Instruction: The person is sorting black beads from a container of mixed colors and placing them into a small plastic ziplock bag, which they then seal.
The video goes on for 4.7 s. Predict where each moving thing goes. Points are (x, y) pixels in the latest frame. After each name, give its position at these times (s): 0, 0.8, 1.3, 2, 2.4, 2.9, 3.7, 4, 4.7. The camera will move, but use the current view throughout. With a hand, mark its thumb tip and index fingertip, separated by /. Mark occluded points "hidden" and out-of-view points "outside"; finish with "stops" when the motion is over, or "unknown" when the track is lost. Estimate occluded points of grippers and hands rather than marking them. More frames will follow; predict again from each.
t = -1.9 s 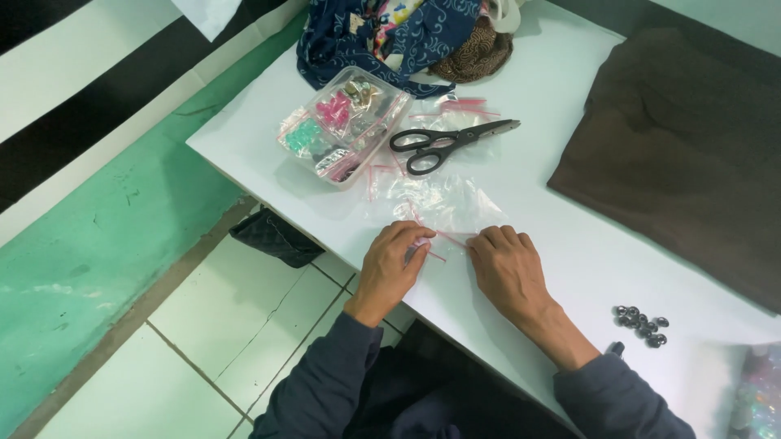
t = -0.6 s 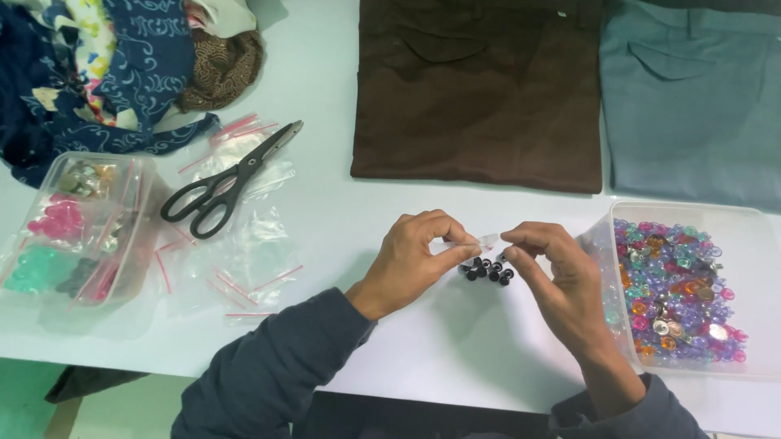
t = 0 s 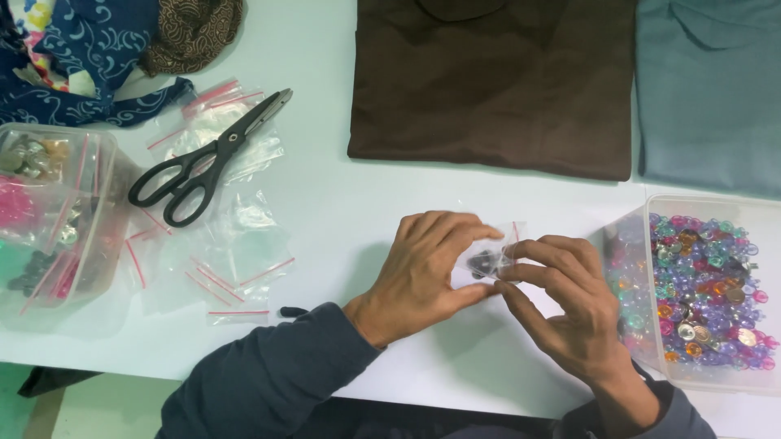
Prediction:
small clear ziplock bag with red seal: (491, 252) (479, 275) (473, 275) (487, 270) (484, 268) (462, 239) (468, 240) (481, 267) (467, 246)
black bead: hidden hidden hidden hidden hidden hidden (507, 260) (518, 248) hidden
left hand: (500, 291)/(498, 237) (504, 294)/(500, 242) (493, 305)/(494, 261) (510, 304)/(497, 248) (508, 301)/(492, 255) (494, 260)/(466, 218) (493, 268)/(477, 215) (503, 298)/(485, 252) (500, 272)/(477, 224)
right hand: (499, 281)/(506, 275) (483, 298)/(487, 264) (479, 324)/(478, 277) (528, 248)/(527, 240) (542, 250)/(539, 239) (524, 270)/(524, 263) (513, 262)/(516, 247) (521, 253)/(525, 244) (517, 283)/(523, 272)

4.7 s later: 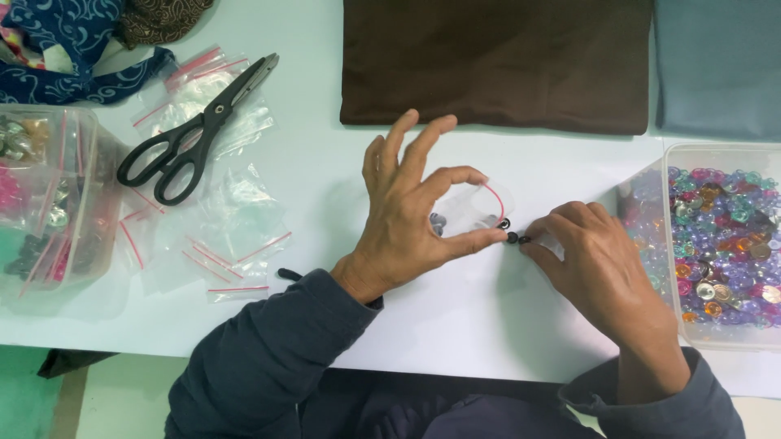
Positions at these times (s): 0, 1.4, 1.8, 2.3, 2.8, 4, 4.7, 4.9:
small clear ziplock bag with red seal: (470, 210) (477, 223) (467, 209) (456, 204) (460, 195) (466, 219) (459, 195) (459, 196)
black bead: hidden (517, 197) (498, 139) hidden hidden hidden hidden hidden
left hand: (506, 235)/(480, 185) (509, 252)/(484, 205) (499, 236)/(474, 181) (489, 225)/(458, 184) (491, 221)/(459, 172) (497, 240)/(470, 193) (483, 217)/(456, 170) (483, 214)/(457, 167)
right hand: (525, 249)/(532, 238) (536, 216)/(537, 200) (523, 182)/(511, 150) (523, 164)/(511, 156) (512, 217)/(505, 210) (508, 219)/(509, 227) (500, 213)/(500, 207) (483, 231)/(494, 229)

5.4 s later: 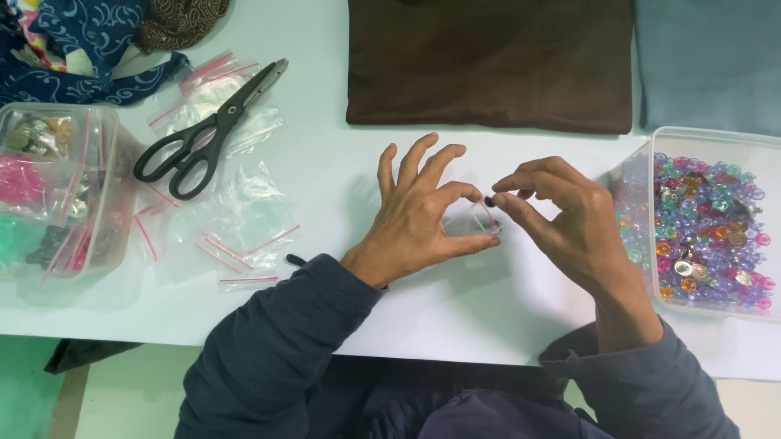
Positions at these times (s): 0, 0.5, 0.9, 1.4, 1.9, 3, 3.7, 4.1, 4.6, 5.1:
small clear ziplock bag with red seal: (473, 219) (458, 185) (472, 223) (459, 185) (467, 223) (478, 180) (503, 196) (506, 195) (497, 186) (502, 220)
black bead: (495, 226) (495, 226) (499, 200) hidden hidden hidden hidden hidden hidden hidden
black bead: (484, 230) (484, 230) (484, 230) (484, 229) (507, 195) hidden hidden hidden hidden hidden
left hand: (497, 242)/(478, 208) (479, 201)/(460, 161) (495, 246)/(477, 211) (481, 201)/(460, 162) (492, 244)/(470, 211) (467, 204)/(460, 182) (474, 212)/(474, 202) (486, 229)/(485, 217) (480, 214)/(479, 208) (474, 226)/(478, 212)
right hand: (499, 200)/(498, 190) (503, 236)/(497, 223) (505, 213)/(499, 194) (486, 237)/(484, 222) (506, 207)/(505, 193) (479, 196)/(483, 199) (485, 222)/(488, 216) (499, 221)/(497, 224) (487, 234)/(492, 223) (493, 230)/(487, 216)

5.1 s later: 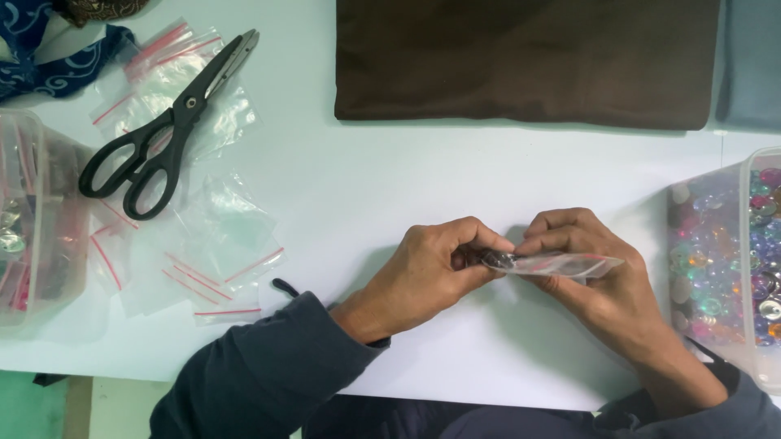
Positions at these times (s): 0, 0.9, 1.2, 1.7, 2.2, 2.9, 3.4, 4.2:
small clear ziplock bag with red seal: (543, 262) (543, 223) (525, 222) (539, 225) (543, 225) (542, 226) (547, 237) (523, 229)
left hand: (506, 272)/(511, 252) (510, 255)/(505, 260) (510, 260)/(498, 272) (511, 259)/(508, 263) (513, 264)/(510, 264) (506, 256)/(500, 261) (514, 260)/(489, 269) (513, 269)/(504, 275)
right hand: (529, 272)/(522, 251) (523, 279)/(528, 268) (543, 256)/(534, 258) (524, 266)/(519, 256) (542, 257)/(530, 246) (545, 253)/(539, 250) (522, 280)/(519, 268) (531, 272)/(528, 269)

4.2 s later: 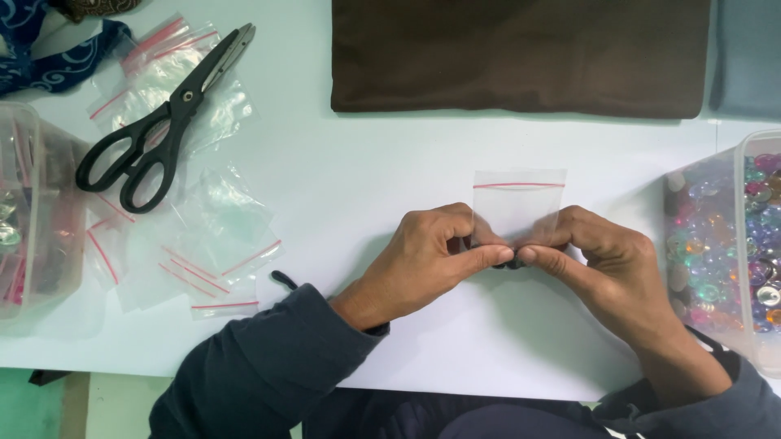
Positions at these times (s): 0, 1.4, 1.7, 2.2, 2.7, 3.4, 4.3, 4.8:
small clear ziplock bag with red seal: (517, 216) (518, 245) (520, 252) (522, 258) (524, 222) (536, 218) (517, 245) (518, 244)
left hand: (508, 254)/(498, 262) (516, 281)/(496, 274) (515, 282)/(494, 279) (523, 287)/(494, 286) (514, 253)/(505, 249) (518, 253)/(513, 252) (502, 229)/(501, 217) (505, 244)/(504, 229)
right hand: (526, 258)/(523, 256) (521, 259)/(523, 250) (529, 254)/(531, 242) (529, 250)/(532, 233) (529, 248)/(536, 244) (514, 263)/(522, 247) (504, 276)/(509, 260) (555, 235)/(559, 226)

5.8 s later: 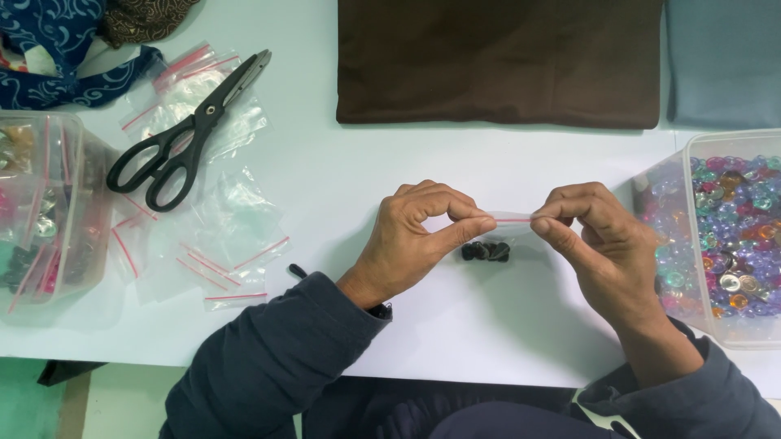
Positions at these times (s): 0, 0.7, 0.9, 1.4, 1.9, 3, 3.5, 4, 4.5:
small clear ziplock bag with red seal: (504, 235) (513, 242) (514, 246) (511, 252) (508, 244) (496, 229) (488, 234) stops
left hand: (490, 227)/(479, 230) (502, 240)/(489, 241) (506, 244)/(494, 247) (501, 246)/(493, 245) (495, 232)/(481, 235) (479, 205)/(480, 200) (500, 244)/(491, 239) (498, 233)/(483, 238) (502, 233)/(489, 244)
right hand: (537, 222)/(540, 224) (529, 238)/(529, 217) (526, 238)/(527, 232) (516, 247)/(517, 238) (547, 231)/(551, 227) (469, 251)/(474, 252) (488, 248)/(489, 247) (485, 252)/(483, 247) (460, 263)/(465, 254)

